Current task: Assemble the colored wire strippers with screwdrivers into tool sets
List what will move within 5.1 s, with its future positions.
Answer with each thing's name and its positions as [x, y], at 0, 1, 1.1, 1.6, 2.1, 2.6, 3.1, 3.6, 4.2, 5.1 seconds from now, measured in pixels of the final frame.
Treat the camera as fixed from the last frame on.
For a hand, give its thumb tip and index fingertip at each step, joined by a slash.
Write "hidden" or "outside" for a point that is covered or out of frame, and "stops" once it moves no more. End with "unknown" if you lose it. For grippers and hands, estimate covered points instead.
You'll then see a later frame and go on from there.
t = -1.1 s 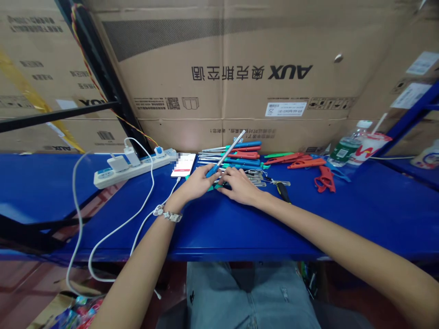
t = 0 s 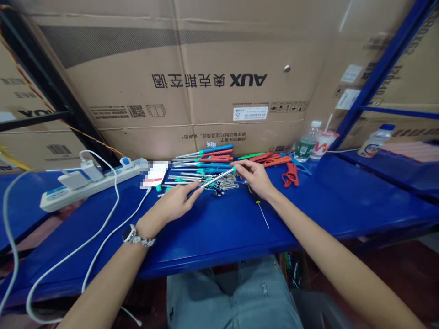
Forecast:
blue long-neck lighter: [193, 192] [205, 189] [205, 190] [209, 185] [206, 179] [207, 207] [196, 207] stops
small green collar: [235, 169] hidden hidden hidden [195, 164] hidden hidden hidden hidden hidden
black and yellow screwdriver: [258, 201] [258, 201] [258, 201] [258, 201] [258, 201] [258, 201] [258, 201] [247, 190] [209, 162] [212, 168]
left hand: [204, 190]/[205, 188] [206, 194]/[208, 181] [206, 194]/[209, 182] [212, 188]/[211, 182] [202, 161]/[210, 173] [206, 196]/[190, 216] [230, 185]/[222, 193] [236, 206]/[231, 199] [211, 181]/[210, 181] [204, 179]/[206, 181]
right hand: [234, 166]/[232, 169] [202, 181]/[213, 189] [198, 183]/[209, 188] [201, 174]/[208, 181] [205, 190]/[210, 193] [215, 211]/[212, 205] [236, 191]/[234, 186] [242, 186]/[243, 176] [200, 161]/[211, 149] [206, 171]/[209, 169]

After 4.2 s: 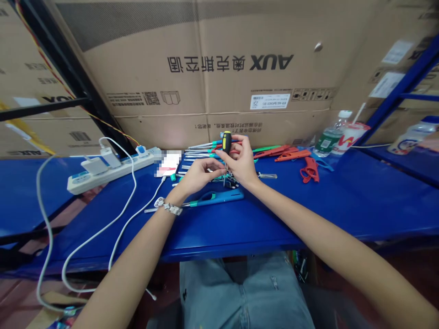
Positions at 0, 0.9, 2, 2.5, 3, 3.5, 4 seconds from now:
blue long-neck lighter: [208, 198] [208, 198] [208, 198] [208, 198] [220, 196] [222, 193] [222, 191]
black and yellow screwdriver: [226, 152] [229, 159] [254, 150] [255, 149] [266, 149] [252, 158] [251, 158]
left hand: [227, 172]/[225, 173] [218, 170]/[220, 172] [230, 178]/[228, 180] [229, 176]/[227, 179] [243, 197]/[237, 184] [234, 199]/[229, 193] [236, 199]/[230, 190]
right hand: [216, 150]/[227, 139] [222, 162]/[224, 160] [238, 152]/[242, 153] [237, 154]/[241, 152] [249, 153]/[249, 149] [238, 162]/[241, 162] [238, 162]/[241, 159]

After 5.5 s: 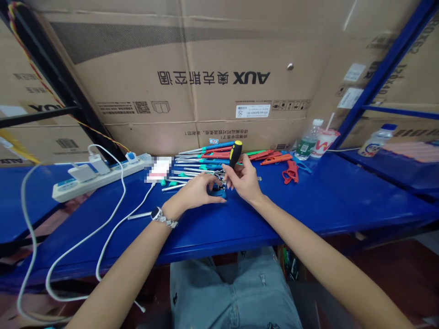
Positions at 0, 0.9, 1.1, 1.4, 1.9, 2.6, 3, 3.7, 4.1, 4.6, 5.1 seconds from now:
blue long-neck lighter: [211, 193] [212, 195] [211, 195] [196, 200] [196, 200] [196, 200] [196, 200] [196, 200] [207, 195] stops
black and yellow screwdriver: [233, 161] [227, 165] [227, 166] [226, 166] [226, 164] [222, 164] [221, 164] [225, 164] [224, 168] [228, 168] [222, 169]
left hand: [225, 201]/[221, 188] [223, 200]/[216, 197] [223, 200]/[215, 196] [222, 178]/[217, 174] [232, 153]/[230, 154] [230, 151]/[235, 151] [231, 151]/[230, 153] [229, 151]/[234, 148] [221, 198]/[221, 190] stops
right hand: [222, 166]/[230, 164] [215, 171]/[224, 167] [215, 172]/[223, 169] [215, 173]/[222, 167] [216, 171]/[218, 159] [215, 171]/[218, 175] [211, 174]/[218, 171] [213, 174]/[219, 173] [205, 172]/[218, 174] [215, 169]/[224, 169] [215, 175]/[220, 175]

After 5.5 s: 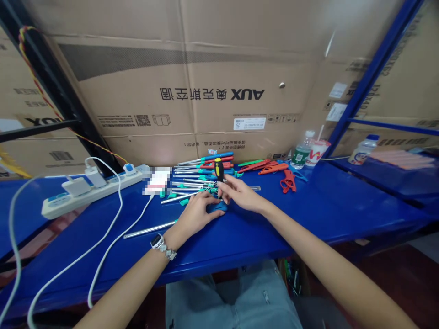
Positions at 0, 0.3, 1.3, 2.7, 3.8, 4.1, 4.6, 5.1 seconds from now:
black and yellow screwdriver: [220, 178] [234, 178] [232, 175] [223, 181] [227, 178] [224, 178] [223, 179] [221, 183]
right hand: [215, 185]/[216, 184] [219, 183]/[230, 179] [223, 177]/[224, 174] [212, 186]/[227, 182] [216, 181]/[224, 180] [216, 180]/[218, 178] [208, 182]/[220, 179] [212, 187]/[226, 183]

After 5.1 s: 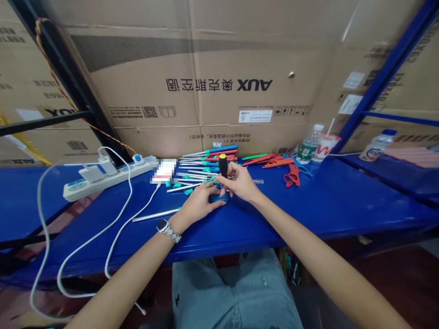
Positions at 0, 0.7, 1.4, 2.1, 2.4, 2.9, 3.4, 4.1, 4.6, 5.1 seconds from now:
blue long-neck lighter: [212, 199] [212, 199] [213, 199] [199, 202] [200, 201] [209, 164] [214, 143] [220, 148] stops
small green collar: hidden hidden hidden hidden hidden [203, 162] [207, 146] hidden hidden hidden
black and yellow screwdriver: [224, 175] [224, 174] [231, 171] [250, 195] [247, 193] stops
left hand: [226, 202]/[223, 197] [225, 201]/[223, 196] [226, 201]/[223, 196] [207, 208]/[205, 198] [207, 206]/[207, 198] [204, 168]/[209, 164] [203, 147]/[207, 146] [228, 152]/[230, 153] [251, 162]/[253, 157] [250, 156]/[254, 154]
right hand: [214, 177]/[228, 175] [214, 176]/[229, 175] [217, 171]/[228, 172] [241, 198]/[245, 193] [231, 202]/[231, 187] [230, 171]/[230, 165] [230, 146]/[227, 141] [259, 159]/[251, 156] [269, 162]/[265, 154] [269, 157]/[264, 153]

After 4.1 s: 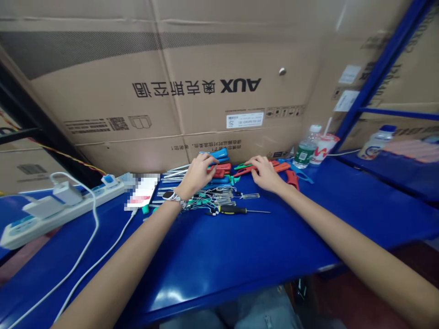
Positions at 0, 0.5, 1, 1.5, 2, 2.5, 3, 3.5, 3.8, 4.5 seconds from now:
red lighter casing half: hidden hidden [254, 164] [255, 163] [249, 172] [214, 175] [213, 236] stops
matching red lighter casing half: hidden hidden hidden hidden [260, 176] [250, 187] [243, 203] [247, 203] stops
metal nozzle tube with wires: hidden hidden hidden hidden hidden hidden hidden [191, 200] [186, 205] [198, 191]
left hand: [216, 166]/[219, 165] [245, 172]/[246, 166] [242, 166]/[247, 163] [244, 161]/[249, 157] [240, 175]/[242, 168] [211, 175]/[210, 175] [217, 245]/[215, 233] [192, 205]/[194, 202] [188, 216]/[187, 207] [188, 192]/[195, 191]
right hand: [253, 170]/[244, 166] [265, 171]/[259, 162] [264, 165]/[258, 161] [263, 163]/[260, 157] [255, 179]/[251, 167] [258, 186]/[253, 185] [245, 201]/[240, 195] [212, 207]/[215, 204] [213, 202]/[213, 204] [223, 191]/[221, 193]

